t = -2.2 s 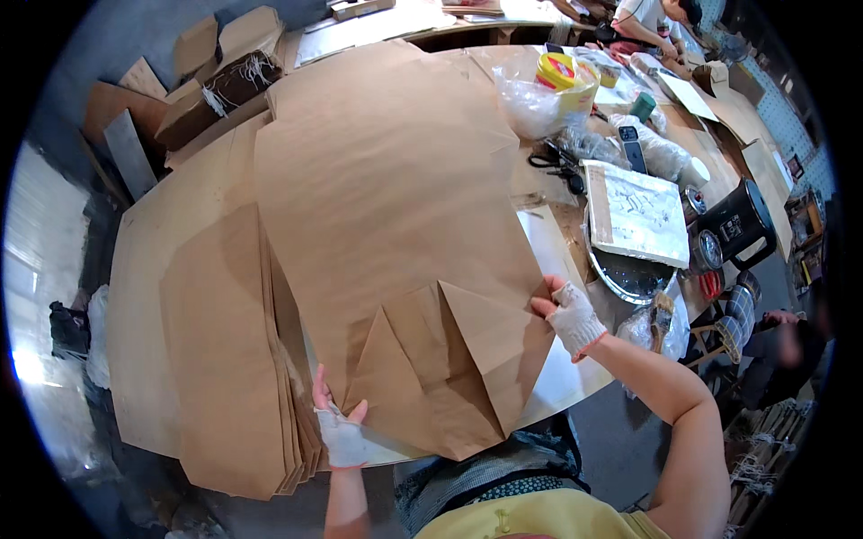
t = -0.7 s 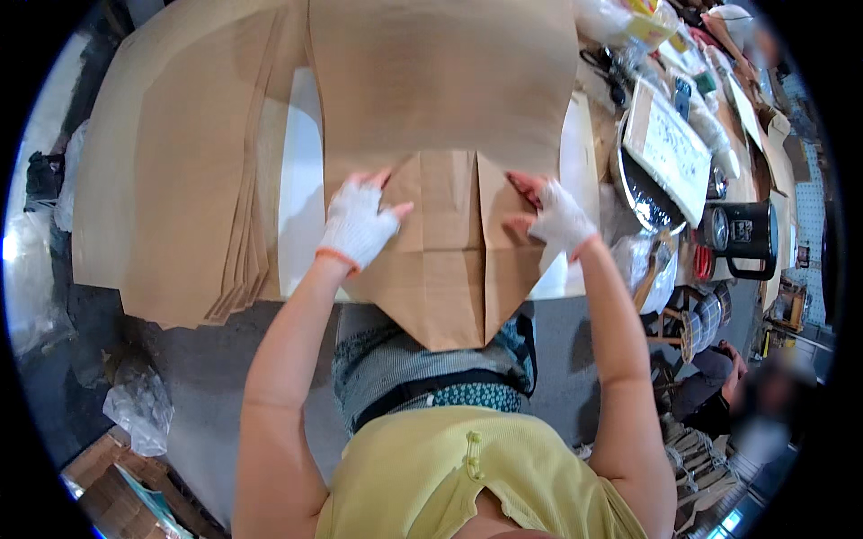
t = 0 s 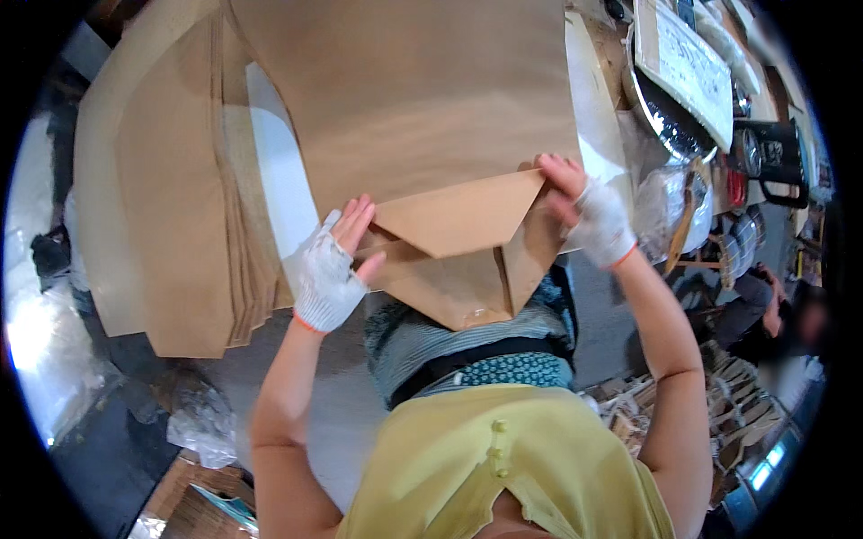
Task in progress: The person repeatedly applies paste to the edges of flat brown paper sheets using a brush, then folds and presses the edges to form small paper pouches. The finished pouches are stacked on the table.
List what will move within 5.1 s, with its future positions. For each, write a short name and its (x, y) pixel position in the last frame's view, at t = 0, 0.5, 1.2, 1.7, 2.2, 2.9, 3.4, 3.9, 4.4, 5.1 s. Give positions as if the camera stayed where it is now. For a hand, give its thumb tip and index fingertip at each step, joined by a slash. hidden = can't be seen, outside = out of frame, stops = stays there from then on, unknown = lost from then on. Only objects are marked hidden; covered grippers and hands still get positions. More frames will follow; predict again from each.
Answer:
brown paper bag with folded end: (425, 128) (417, 103) (425, 132) (430, 144) (428, 130) (435, 66) (446, 70) (449, 77) (425, 121) (440, 131)
wooden-handled paste brush: (685, 216) (685, 216) (685, 216) (685, 216) (685, 216) (691, 208) (724, 161) (708, 156) (544, 220) (604, 210)
left hand: (385, 257)/(371, 202) (408, 185)/(387, 146) (427, 211)/(416, 197) (387, 255)/(395, 209) (412, 238)/(404, 206) (396, 264)/(391, 257) (394, 269)/(392, 247) (397, 262)/(395, 244) (395, 247)/(384, 200) (395, 243)/(395, 200)
right hand: (553, 202)/(549, 160) (452, 197)/(454, 184) (525, 207)/(528, 197) (553, 233)/(549, 216) (525, 214)/(535, 211) (664, 238)/(664, 215) (717, 152)/(716, 150) (716, 143)/(709, 155) (555, 202)/(536, 194) (591, 198)/(584, 192)

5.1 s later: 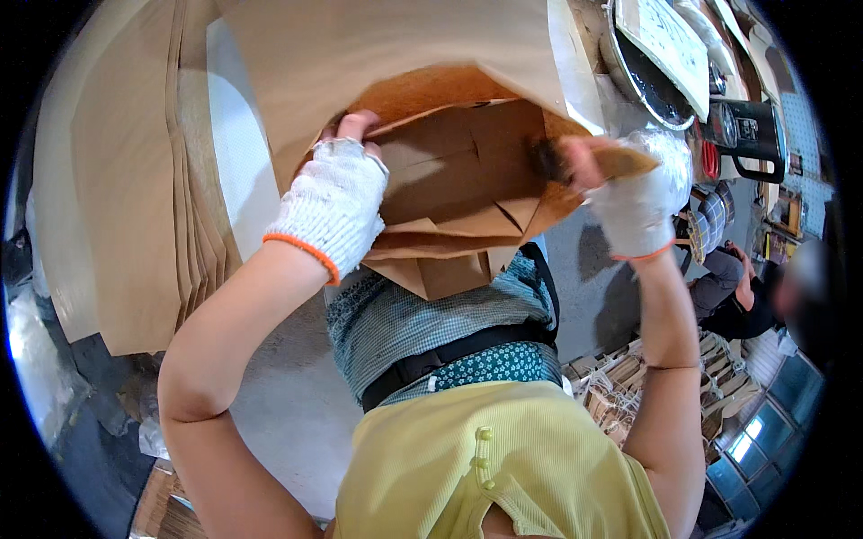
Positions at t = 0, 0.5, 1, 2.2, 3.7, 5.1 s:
brown paper bag with folded end: (411, 81) (395, 79) (404, 80) (397, 97) (416, 99) (404, 62)
wooden-handled paste brush: (593, 162) (548, 140) (505, 181) (452, 73) (524, 222) (562, 88)
left hand: (359, 205)/(359, 157) (405, 178)/(383, 154) (388, 125)/(372, 124) (457, 161)/(377, 99) (355, 103)/(348, 69) (354, 178)/(346, 137)
right hand: (578, 149)/(569, 145) (529, 146)/(530, 131) (491, 185)/(495, 181) (486, 76)/(454, 67) (529, 230)/(520, 223) (552, 115)/(553, 79)

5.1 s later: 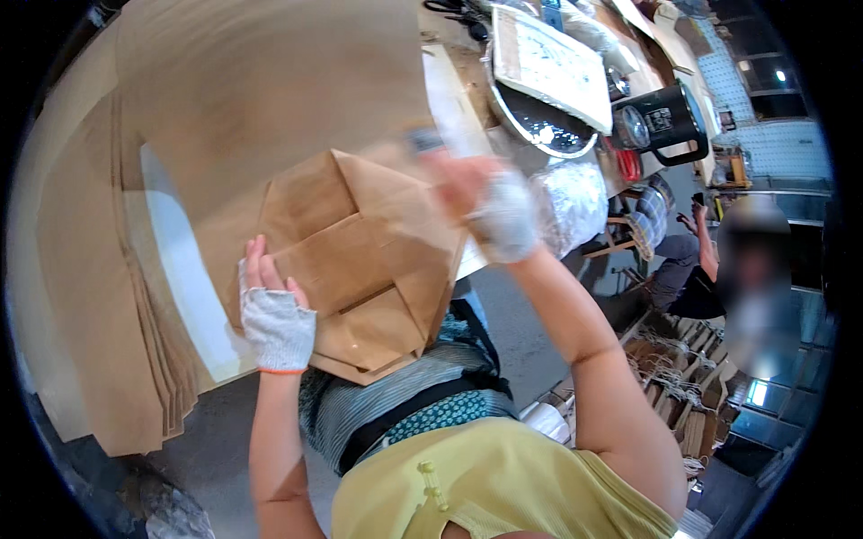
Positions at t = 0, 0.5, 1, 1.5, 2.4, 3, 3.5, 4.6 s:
brown paper bag with folded end: (310, 168) (314, 175) (323, 187) (327, 185) (328, 211) (318, 214) (325, 198) (299, 128)
wooden-handled paste brush: (445, 168) (580, 197) stops
flat brown paper bag blank: hidden hidden hidden hidden hidden hidden (93, 277) (63, 302)
left hand: (286, 282)/(271, 248) (282, 283)/(268, 247) (286, 282)/(272, 248) (276, 257)/(255, 228) (306, 343)/(333, 308) (313, 272)/(304, 279) (352, 294)/(323, 241) (94, 402)/(102, 396)
right hand: (449, 189)/(441, 157) (486, 190)/(473, 183) (453, 263)/(419, 249) (420, 195)/(408, 173) (457, 278)/(426, 267) (399, 237)/(410, 232) (388, 229)/(382, 216) (465, 153)/(467, 152)

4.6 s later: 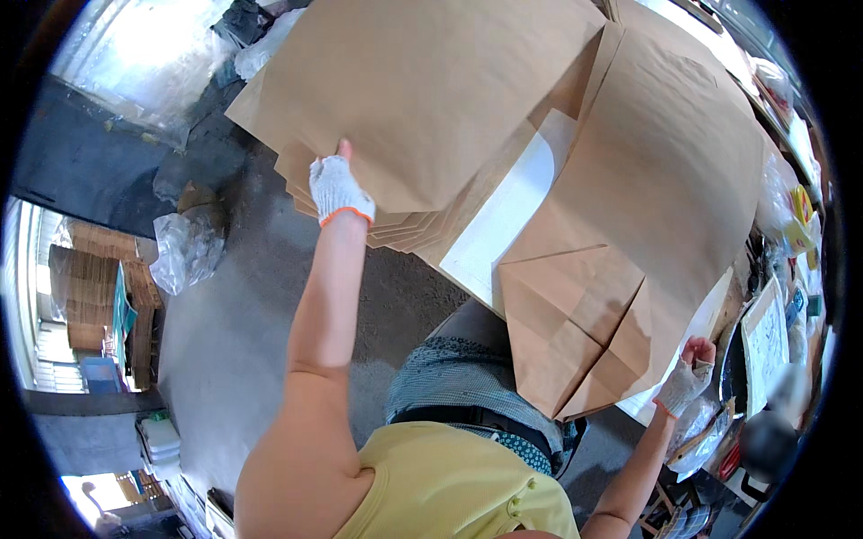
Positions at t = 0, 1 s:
brown paper bag with folded end: (634, 222) (607, 268)
left hand: (340, 145)/(339, 152) (527, 336)/(567, 286)
right hand: (688, 341)/(690, 341) (587, 371)/(621, 329)

